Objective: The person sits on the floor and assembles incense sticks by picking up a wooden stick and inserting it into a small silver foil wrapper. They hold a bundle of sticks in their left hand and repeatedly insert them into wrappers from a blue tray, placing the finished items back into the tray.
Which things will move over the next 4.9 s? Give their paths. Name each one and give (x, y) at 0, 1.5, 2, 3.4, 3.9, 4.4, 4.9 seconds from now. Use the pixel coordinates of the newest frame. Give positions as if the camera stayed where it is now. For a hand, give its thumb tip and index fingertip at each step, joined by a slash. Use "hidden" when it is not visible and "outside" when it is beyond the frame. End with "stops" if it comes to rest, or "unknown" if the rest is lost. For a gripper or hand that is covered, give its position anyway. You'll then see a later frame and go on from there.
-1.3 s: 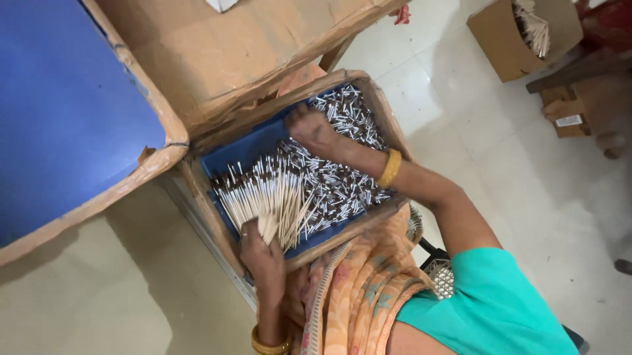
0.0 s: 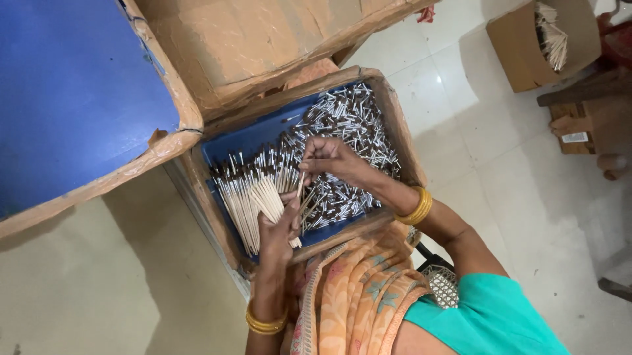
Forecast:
bundle of plain wooden sticks: (271, 205) (270, 213) (257, 218) (279, 215) (250, 216) (266, 210) (257, 222)
left hand: (298, 203)/(298, 195) (291, 211)/(291, 203) (268, 217)/(272, 212) (285, 214)/(285, 210) (273, 211)/(269, 198) (289, 206)/(293, 201) (269, 221)/(272, 213)
right hand: (305, 165)/(307, 166) (297, 169)/(298, 174) (312, 128)/(304, 120) (297, 164)/(295, 168) (288, 135)/(290, 132) (298, 163)/(299, 166) (323, 116)/(315, 112)

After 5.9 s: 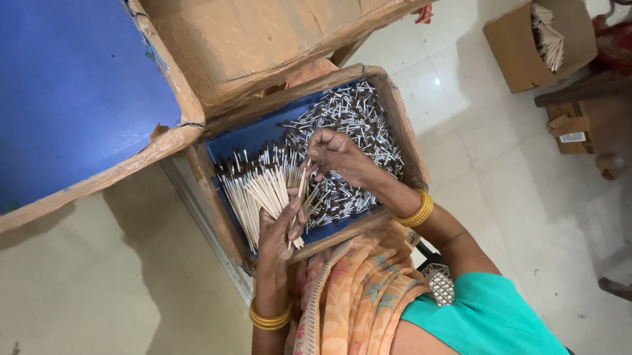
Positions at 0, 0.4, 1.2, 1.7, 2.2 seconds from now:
bundle of plain wooden sticks: (275, 202) (283, 204) (264, 208) (268, 205) (266, 214)
left hand: (295, 201)/(298, 190) (301, 203)/(300, 196) (285, 208)/(283, 208) (296, 205)/(294, 201) (267, 218)/(261, 207)
right hand: (313, 149)/(312, 152) (307, 162)/(311, 165) (299, 142)/(298, 141) (302, 166)/(305, 166) (290, 135)/(285, 128)

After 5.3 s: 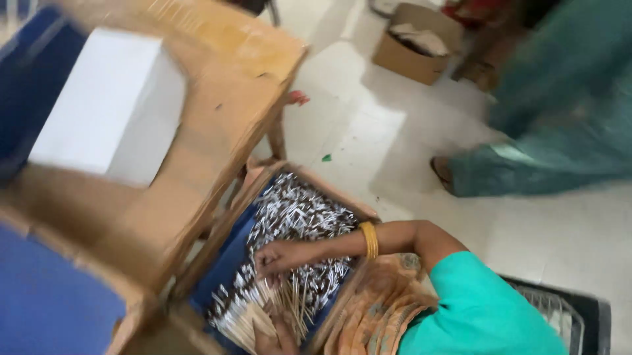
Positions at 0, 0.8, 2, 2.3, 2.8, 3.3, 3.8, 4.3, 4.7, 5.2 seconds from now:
bundle of plain wooden sticks: (260, 321) outside (237, 352) (264, 328) outside (241, 341) (251, 337) outside (234, 341) (243, 339)
left hand: (274, 319)/(270, 309) outside/(242, 347) (251, 339)/(251, 328) (265, 330)/(256, 319) (249, 349)/(250, 339) (253, 333)/(251, 318) (263, 331)/(258, 318) (247, 351)/(248, 341) (250, 332)/(249, 325) (259, 326)/(256, 316)
right hand: (259, 273)/(260, 272) (234, 259)/(223, 257) (235, 298)/(239, 298) (240, 296)/(248, 297) (234, 256)/(228, 255) (232, 281)/(233, 284) (241, 290)/(246, 294) (233, 260)/(223, 262) (228, 279)/(230, 280) (235, 289)/(242, 287)

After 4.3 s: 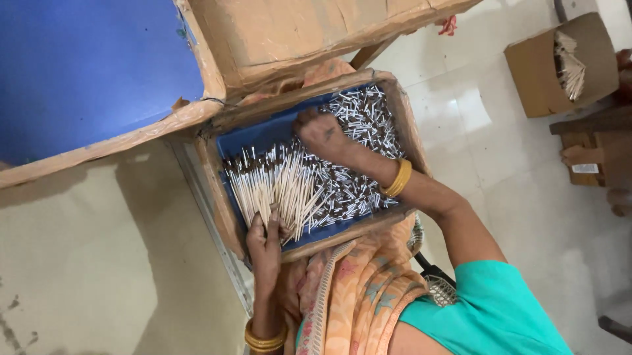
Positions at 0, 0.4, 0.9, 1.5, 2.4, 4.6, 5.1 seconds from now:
bundle of plain wooden sticks: (264, 211) (275, 199) (282, 203) (262, 212) (295, 204) hidden (271, 194)
left hand: (276, 215)/(278, 207) (294, 202)/(295, 196) (302, 203)/(304, 194) (273, 217)/(276, 208) (298, 207)/(299, 200) unknown
right hand: (308, 133)/(299, 128) (311, 145)/(311, 148) (309, 158)/(313, 162) (300, 127)/(296, 117) (306, 164)/(307, 169) (328, 164)/(328, 166) (324, 131)/(322, 125)

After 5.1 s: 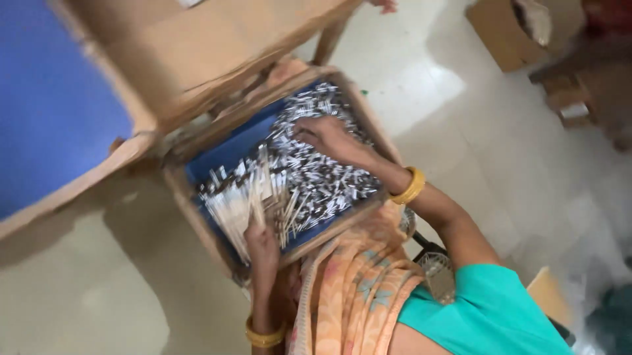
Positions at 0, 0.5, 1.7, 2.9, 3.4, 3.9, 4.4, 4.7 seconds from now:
bundle of plain wooden sticks: (259, 211) (246, 233) (284, 215) (258, 227) (254, 229) (253, 228) (268, 219) (269, 219)
left hand: (265, 217)/(262, 198) (256, 234)/(259, 223) (284, 221)/(282, 208) (277, 226)/(277, 214) (262, 233)/(265, 221) (271, 225)/(267, 212) (283, 213)/(285, 200) (284, 215)/(285, 205)
right hand: (297, 141)/(294, 136) (274, 143)/(272, 138) (281, 184)/(285, 187) (278, 179)/(279, 181) (285, 164)/(277, 161) (288, 139)/(283, 134) (295, 154)/(292, 151) (294, 165)/(292, 166)

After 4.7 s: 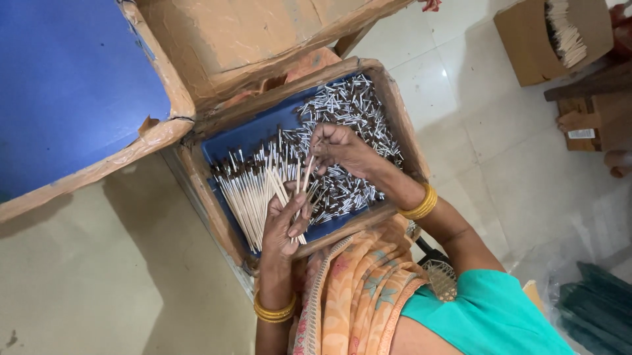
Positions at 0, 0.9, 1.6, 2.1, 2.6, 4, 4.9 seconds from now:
bundle of plain wooden sticks: (282, 198) (262, 209) (273, 203) (271, 207) (252, 212) (269, 199) (279, 201)
left hand: (299, 196)/(300, 187) (266, 217)/(267, 208) (288, 204)/(291, 200) (291, 205)/(295, 197) (266, 216)/(268, 203) (276, 207)/(279, 200) (294, 198)/(298, 192)
right hand: (315, 147)/(314, 148) (297, 126)/(292, 121) (303, 154)/(302, 156) (304, 163)/(306, 165) (315, 117)/(307, 107) (297, 136)/(296, 130) (308, 156)/(308, 157)

